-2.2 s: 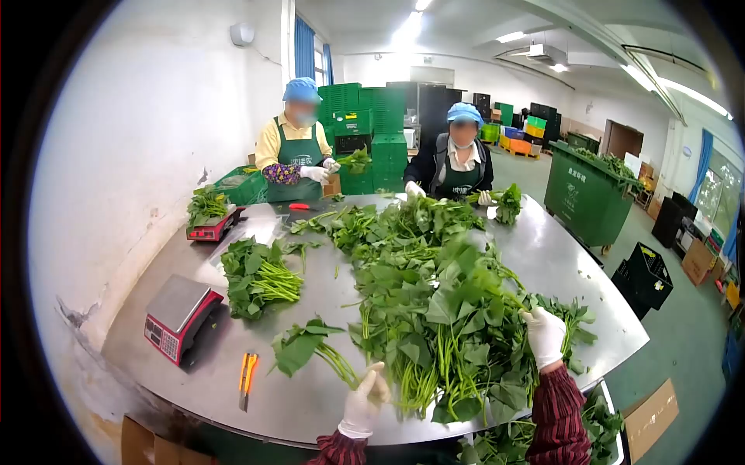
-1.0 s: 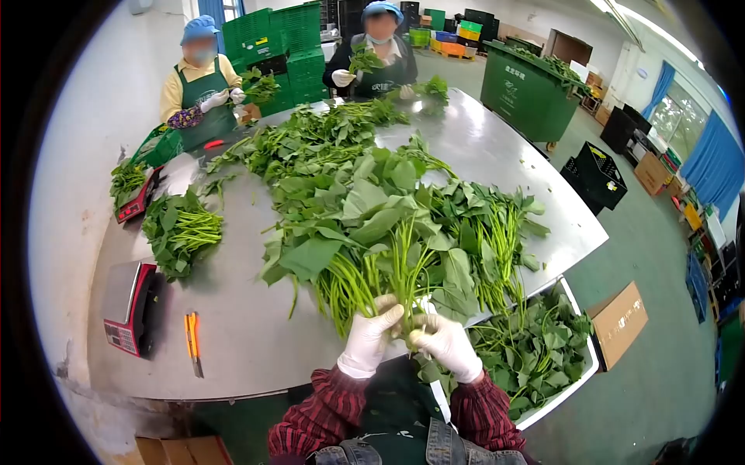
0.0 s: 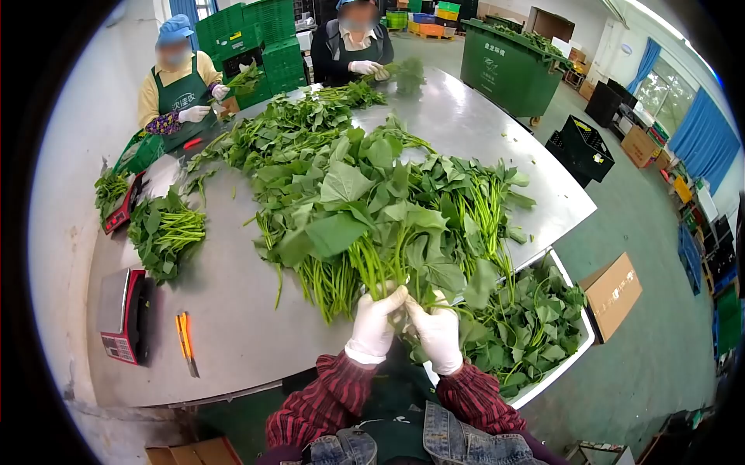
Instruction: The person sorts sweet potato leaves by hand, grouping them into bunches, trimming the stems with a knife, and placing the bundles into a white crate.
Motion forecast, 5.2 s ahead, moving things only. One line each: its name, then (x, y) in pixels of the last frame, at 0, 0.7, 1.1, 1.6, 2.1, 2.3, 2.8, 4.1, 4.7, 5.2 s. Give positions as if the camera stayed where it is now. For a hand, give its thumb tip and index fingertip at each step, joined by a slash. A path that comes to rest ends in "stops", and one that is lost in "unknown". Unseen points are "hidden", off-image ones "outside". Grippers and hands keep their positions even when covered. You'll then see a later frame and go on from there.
bunch of sweet potato leaves: (363, 246) (386, 252) (350, 226) (399, 255) (295, 249) (274, 250) (232, 259) (321, 239) (330, 241) (282, 238)
left hand: (403, 290)/(398, 289) (430, 318)/(425, 304) (379, 277)/(382, 266) (419, 321)/(424, 308) (330, 274)/(332, 265) (298, 273)/(310, 258) (269, 278)/(277, 275) (362, 307)/(363, 298) (360, 288)/(368, 291) (311, 283)/(324, 274)
right hand: (407, 299)/(406, 302) (432, 348)/(430, 346) (517, 335)/(523, 350) (420, 305)/(421, 312) (516, 288)/(519, 297) (455, 257)/(464, 268) (375, 238)/(378, 246) (358, 283)/(362, 293) (428, 356)/(424, 357) (500, 332)/(510, 341)

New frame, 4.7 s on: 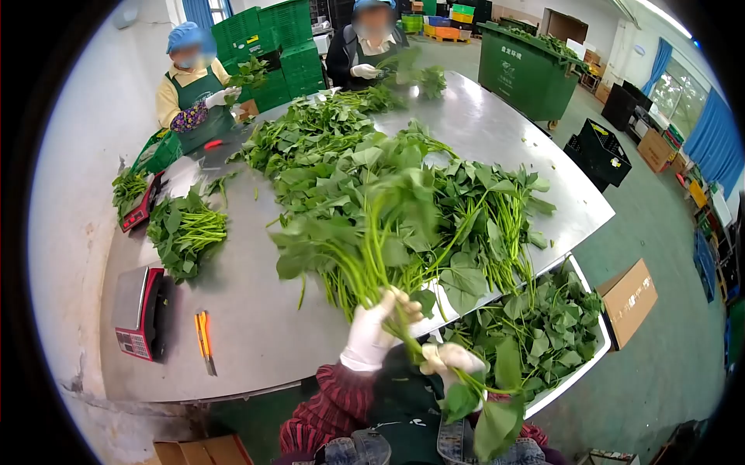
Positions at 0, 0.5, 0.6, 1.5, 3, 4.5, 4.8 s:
bunch of sweet potato leaves: (359, 244) (311, 241) (312, 240) (282, 246) (262, 263) (345, 243) (343, 244)
left hand: (387, 291)/(395, 294) (339, 285)/(352, 277) (341, 288)/(355, 282) (339, 289)/(338, 288) (303, 283)/(304, 278) (398, 318)/(393, 299) (394, 312)/(390, 298)
right hand: (454, 358)/(449, 360) (520, 337)/(529, 346) (507, 327)/(513, 334) (447, 284)/(451, 294) (431, 230)/(432, 241) (395, 301)/(401, 313) (419, 309)/(416, 313)

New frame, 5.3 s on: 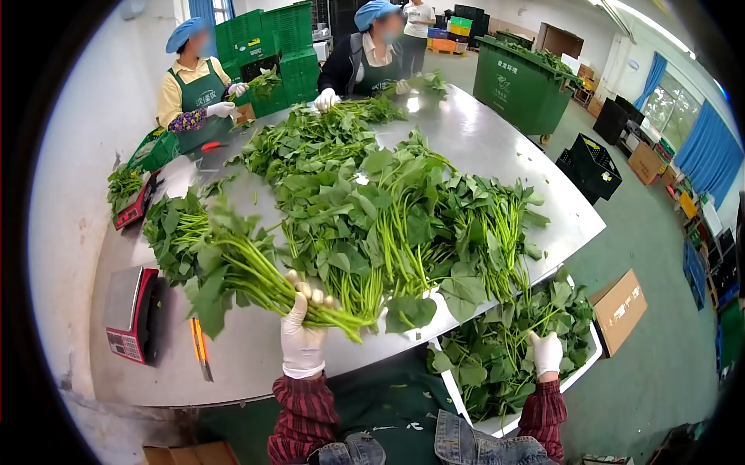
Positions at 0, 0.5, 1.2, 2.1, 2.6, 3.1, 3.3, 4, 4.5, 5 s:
bunch of sweet potato leaves: (256, 277) (260, 278) (350, 241) (296, 219) (309, 242) (330, 244) (343, 248) (362, 252) stops
left hand: (300, 294)/(295, 274) (300, 303)/(305, 285) (408, 295)/(397, 287) (333, 281)/(340, 273) (338, 297)/(355, 284) (370, 306)/(383, 292) (386, 311)/(392, 301) (400, 322)/(402, 308) (401, 321)/(404, 313) (406, 331)/(406, 320)
right hand: (531, 329)/(539, 339) (424, 279)/(434, 280) (424, 326)/(432, 334) (423, 293)/(422, 305) (395, 307)/(399, 318) (397, 300)/(403, 315) (392, 302)/(398, 312) (410, 304)/(418, 313) (414, 299)/(421, 310) (419, 295)/(417, 274)

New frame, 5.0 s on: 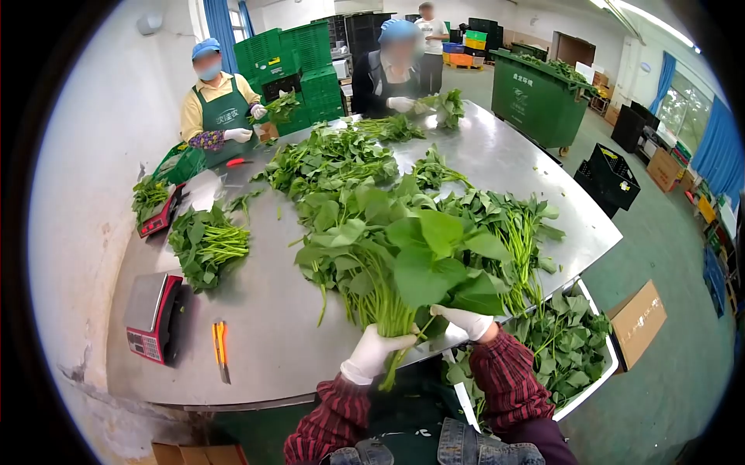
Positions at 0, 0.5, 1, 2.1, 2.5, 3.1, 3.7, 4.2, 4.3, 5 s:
bunch of sweet potato leaves: (378, 267) (399, 268) (348, 250) (313, 257) (343, 274) (362, 272) (361, 266) (368, 266) (368, 257) (381, 262)
left hand: (415, 340)/(416, 330) (420, 340)/(420, 334) (384, 321)/(381, 309) (367, 292)/(357, 281) (379, 294)/(373, 291) (419, 314)/(409, 300) (406, 317)/(396, 301) (413, 321)/(409, 315) (406, 317)/(403, 312) (413, 344)/(408, 332)
right hand: (429, 307)/(428, 287) (510, 272)/(513, 267) (538, 323)/(536, 339) (404, 323)/(413, 330) (441, 321)/(442, 316) (469, 329)/(473, 326) (534, 335)/(536, 343) (472, 314)/(468, 319) (511, 314)/(504, 319) (477, 246)/(477, 240)

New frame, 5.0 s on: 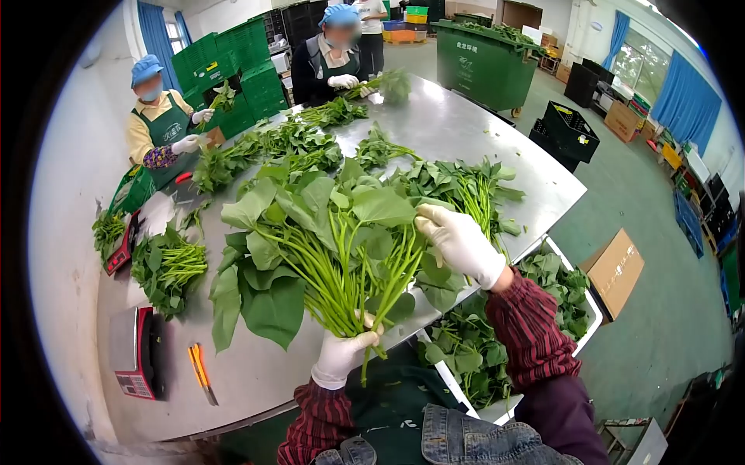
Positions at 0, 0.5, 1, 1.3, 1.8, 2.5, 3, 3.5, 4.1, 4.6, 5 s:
bunch of sweet potato leaves: (326, 256) (329, 253) (342, 254) (304, 255) (301, 257) (355, 218) (455, 203) (463, 232) (399, 323) (244, 423) (273, 460)
left hand: (375, 336)/(368, 323) (370, 332)/(363, 319) (378, 334)/(373, 320) (358, 325)/(351, 296) (364, 313)/(362, 291) (408, 297)/(412, 279) (397, 314)/(400, 301) (352, 291)/(349, 263) (290, 286)/(325, 266) (316, 434)/(292, 391) (290, 452)/(279, 445)
right hand: (423, 222)/(424, 215) (438, 252)/(437, 250) (506, 208)/(507, 200) (561, 236)/(563, 239) (378, 342)/(377, 315) (396, 320)/(392, 306) (502, 265)/(500, 266) (485, 327)/(482, 322) (466, 350)/(454, 335) (342, 401)/(325, 397) (248, 426)/(256, 408)

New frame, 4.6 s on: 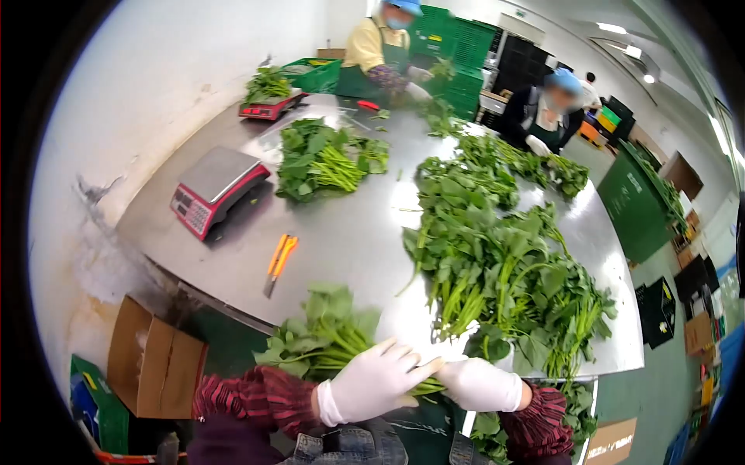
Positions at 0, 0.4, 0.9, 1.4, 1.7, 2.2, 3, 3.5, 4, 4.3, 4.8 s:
bunch of sweet potato leaves: (338, 349) (290, 386) (279, 363) (321, 359) (461, 392) (484, 420) (382, 245) (271, 225) (297, 251) (314, 272) (342, 273)
orange utility knife: (279, 263) (279, 263) (305, 261) (449, 392) (507, 429) (505, 423) (510, 428) (393, 336) (398, 315) stops
left hand: (412, 402)/(440, 358) (317, 392)/(313, 379) (287, 366)/(286, 360) (340, 348)/(341, 344) (489, 387)/(492, 379) (506, 419)/(507, 410) (349, 227)/(361, 232) (253, 220)/(275, 218) (255, 213)/(287, 211) (268, 215)/(286, 214) (298, 216)/(322, 222)
right hand: (450, 389)/(440, 377) (311, 346)/(328, 337) (292, 270)/(292, 265) (446, 367)/(444, 376) (497, 422)/(487, 430) (507, 423)/(506, 428) (504, 420)/(507, 432) (376, 338)/(400, 341) (374, 239)/(374, 241) (389, 240)/(380, 224) (529, 278)/(531, 261)

